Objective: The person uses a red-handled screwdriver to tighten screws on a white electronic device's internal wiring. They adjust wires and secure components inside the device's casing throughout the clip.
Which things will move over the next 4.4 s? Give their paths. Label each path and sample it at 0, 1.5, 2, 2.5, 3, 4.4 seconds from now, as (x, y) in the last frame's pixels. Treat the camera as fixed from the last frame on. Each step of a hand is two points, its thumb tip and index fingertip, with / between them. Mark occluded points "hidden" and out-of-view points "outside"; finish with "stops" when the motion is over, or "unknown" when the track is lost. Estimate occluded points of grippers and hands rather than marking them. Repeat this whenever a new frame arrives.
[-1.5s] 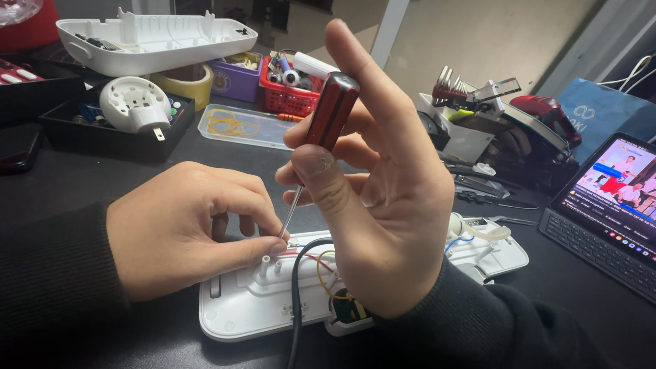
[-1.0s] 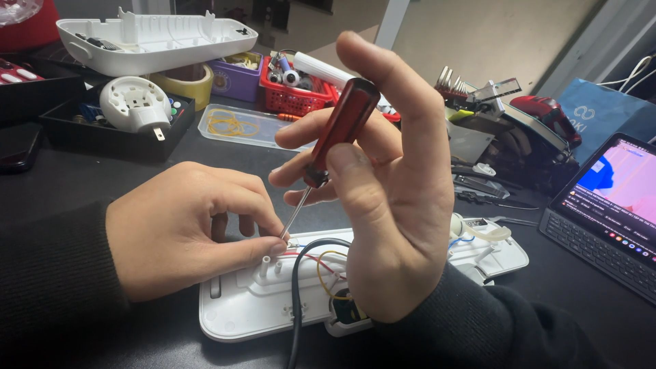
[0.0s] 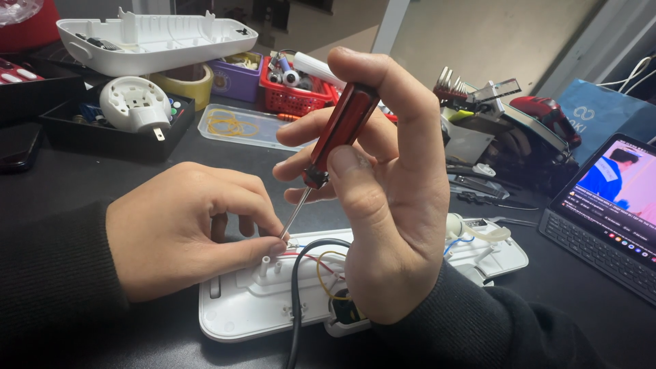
right hand: (342, 152)/(344, 68) (291, 153)/(353, 44) (294, 146)/(357, 41) (296, 147)/(354, 40) (301, 150)/(357, 39) (305, 153)/(353, 63)

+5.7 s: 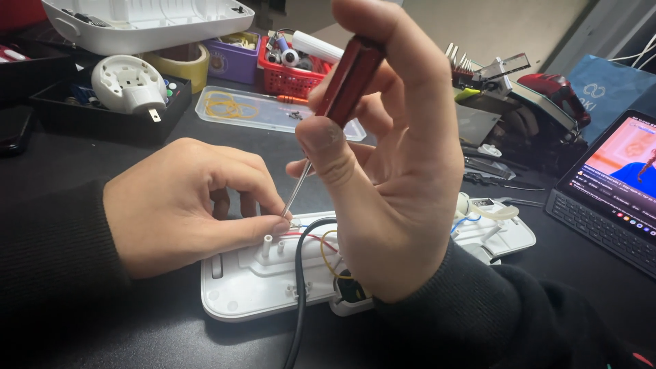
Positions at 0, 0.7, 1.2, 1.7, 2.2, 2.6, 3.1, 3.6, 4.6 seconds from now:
right hand: (305, 115)/(354, 17) (329, 116)/(359, 13) (311, 108)/outside (312, 109)/outside (311, 107)/outside (311, 109)/outside (313, 108)/outside (346, 117)/(366, 1) (333, 117)/outside

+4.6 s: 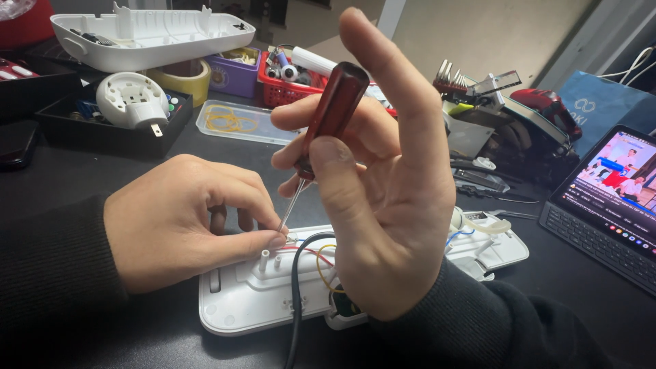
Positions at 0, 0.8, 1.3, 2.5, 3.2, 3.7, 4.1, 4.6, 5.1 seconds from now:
red-handled screwdriver: (324, 126) (326, 123) (335, 126) (333, 124) (337, 122) (339, 120) (366, 109) (362, 113) (355, 115)
left hand: (285, 240)/(277, 254) (285, 242)/(278, 250) (282, 241)/(278, 247) (280, 239)/(272, 244) (279, 239)/(265, 239) (278, 239)/(265, 236) (282, 235)/(263, 233) (274, 238)/(268, 240) (278, 237)/(262, 237)
right hand: (328, 140)/(359, 32) (314, 135)/(361, 27) (337, 142)/(356, 46) (325, 135)/(369, 27) (337, 132)/(383, 29) (339, 131)/(382, 29) (368, 119)/(432, 17) (360, 124)/(420, 26) (353, 127)/(413, 26)

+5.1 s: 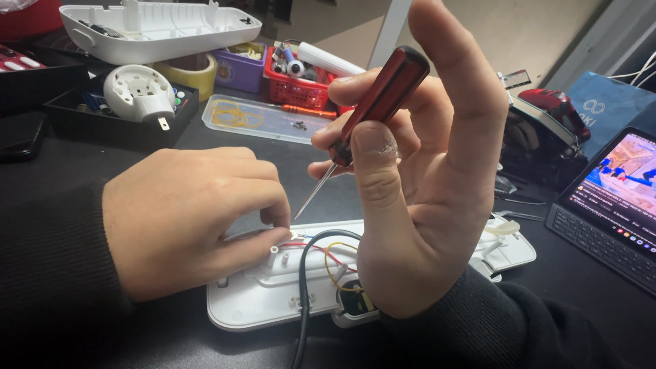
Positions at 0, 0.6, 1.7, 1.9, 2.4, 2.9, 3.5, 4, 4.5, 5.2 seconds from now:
red-handled screwdriver: (371, 112) (366, 114) (355, 118) (363, 116) (354, 128) (348, 129) (340, 133) (322, 136) (299, 212) (309, 195)
small black switch with metal contact: hidden hidden hidden hidden hidden (290, 235) (289, 234) (264, 237) (254, 242) (253, 231)
left hand: (285, 235)/(268, 234) (286, 234)/(268, 235) (289, 235)/(276, 239) (289, 234)/(268, 233) (297, 238)/(272, 232) (283, 245)/(273, 249) (281, 243)/(270, 238) (283, 225)/(273, 239) (270, 219)/(260, 241) (255, 212)/(248, 235)
right hand: (371, 123)/(434, 20) (365, 125)/(430, 25) (351, 131)/(406, 32) (358, 128)/(424, 28) (346, 143)/(397, 43) (341, 170)/(363, 66) (338, 195)/(318, 111) (322, 195)/(266, 125) (245, 224)/(266, 206) (256, 218)/(266, 215)

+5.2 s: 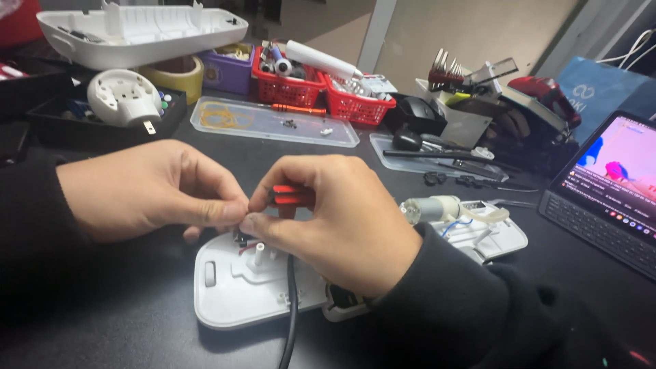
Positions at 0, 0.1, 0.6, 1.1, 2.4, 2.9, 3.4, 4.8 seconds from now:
red-handled screwdriver: (296, 196) (296, 195) (294, 201) (291, 207) stops
left hand: (245, 215)/(239, 238) (239, 220)/(238, 236) (240, 217)/(232, 234) (237, 224)/(229, 238) (237, 217)/(228, 231) (232, 193)/(213, 222) (237, 200)/(192, 213) (248, 185)/(242, 205)
right hand: (243, 221)/(254, 218) (240, 220)/(254, 217) (254, 222)/(246, 221) (242, 225)/(240, 218) (247, 222)/(245, 216) (254, 225)/(251, 221) (252, 225)/(250, 219) (255, 227)/(255, 221)

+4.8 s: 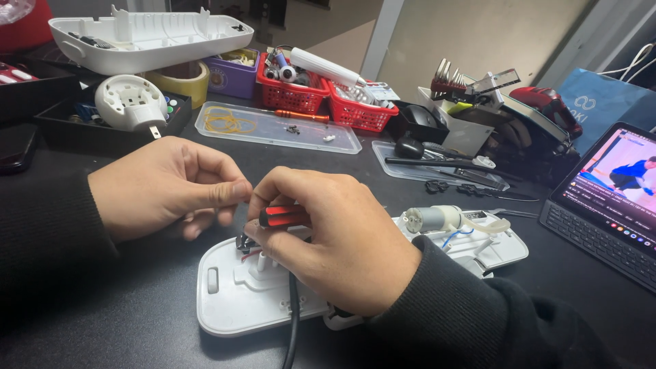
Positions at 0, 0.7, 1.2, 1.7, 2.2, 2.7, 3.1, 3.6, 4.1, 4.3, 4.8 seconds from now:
red-handled screwdriver: (289, 216) (289, 218) (289, 221) (303, 224) (323, 217) (321, 212) (320, 214) (321, 210) (319, 206) (318, 208) (314, 212)
left hand: (250, 191)/(245, 210) (249, 205)/(262, 205) (262, 199)/(268, 199) (251, 197)/(264, 187) (230, 251)/(249, 257) (246, 264)/(261, 266) (247, 259)/(267, 265) (264, 254)/(282, 254) (260, 242)/(281, 243) (257, 235)/(279, 238) (254, 212)/(269, 217)
right hand: (257, 233)/(258, 228) (259, 234)/(257, 228) (251, 234)/(246, 226) (268, 247)/(279, 242) (278, 243)/(337, 241) (278, 237)/(324, 244) (277, 241)/(316, 240) (280, 232)/(324, 246) (277, 227)/(312, 245) (271, 227)/(317, 243) (272, 229)/(325, 241)

